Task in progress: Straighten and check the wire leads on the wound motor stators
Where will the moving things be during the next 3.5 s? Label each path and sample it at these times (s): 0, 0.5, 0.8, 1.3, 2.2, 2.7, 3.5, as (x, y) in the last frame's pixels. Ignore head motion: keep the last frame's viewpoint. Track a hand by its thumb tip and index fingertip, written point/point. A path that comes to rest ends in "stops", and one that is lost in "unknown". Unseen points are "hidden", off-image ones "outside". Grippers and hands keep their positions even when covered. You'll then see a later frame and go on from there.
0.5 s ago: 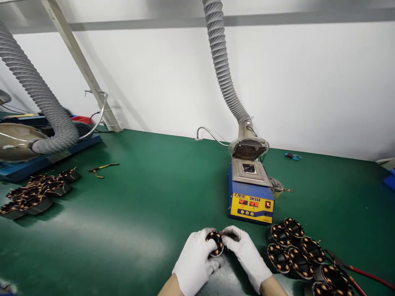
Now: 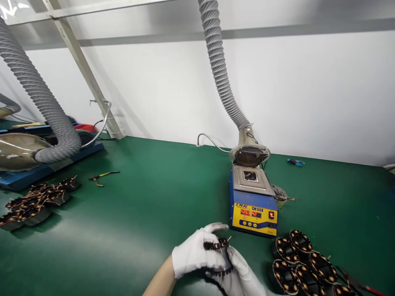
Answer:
wound motor stator: (220, 256) (215, 257) (219, 251) (215, 257) (222, 247) (221, 257) (214, 260)
left hand: (222, 266)/(219, 256) (212, 231)/(218, 236) (220, 269)/(221, 231) (223, 252)/(224, 238) (217, 238)/(214, 220) (199, 215)/(201, 215) (203, 217)/(206, 216)
right hand: (230, 247)/(221, 240) (223, 246)/(216, 242) (229, 236)/(216, 236) (222, 242)/(213, 242) (233, 231)/(216, 235) (227, 238)/(212, 244) (211, 262)/(213, 248)

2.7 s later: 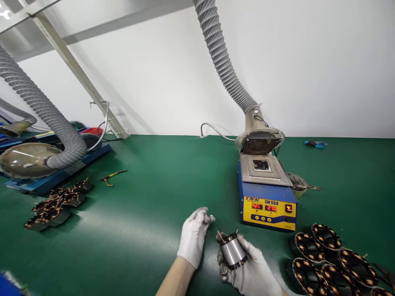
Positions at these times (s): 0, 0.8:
wound motor stator: (233, 251) (226, 253)
right hand: (237, 234)/(221, 241) (222, 257)/(224, 243)

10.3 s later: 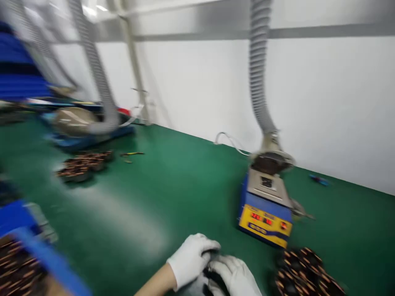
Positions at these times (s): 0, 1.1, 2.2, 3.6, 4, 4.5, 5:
wound motor stator: (210, 270) (247, 265) (234, 249) (234, 249) (235, 250) (235, 254) (228, 253)
left hand: (207, 258)/(220, 254) (250, 285)/(247, 262) (235, 274)/(238, 235) (221, 217)/(219, 215) (234, 251)/(236, 237) (230, 230)/(229, 229) (226, 226)/(223, 224)

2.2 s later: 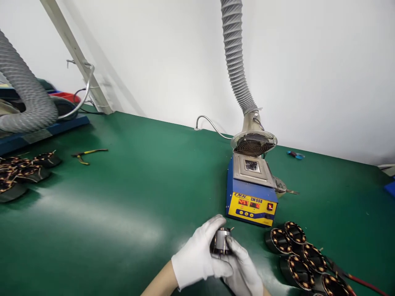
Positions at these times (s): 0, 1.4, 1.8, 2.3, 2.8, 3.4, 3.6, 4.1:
wound motor stator: (222, 241) (222, 243) (223, 243) (223, 248) (216, 248) (212, 251) stops
left hand: (224, 266)/(224, 225) (205, 213)/(204, 210) (222, 245)/(223, 228) (216, 224)/(215, 222) (212, 221)/(208, 218) (202, 209)/(202, 205) (215, 228)/(211, 220) (212, 224)/(207, 218)
right hand: (226, 241)/(217, 235) (229, 236)/(212, 234) (230, 232)/(213, 234) (229, 237)/(214, 239) (212, 255)/(212, 231) (202, 255)/(210, 245) stops

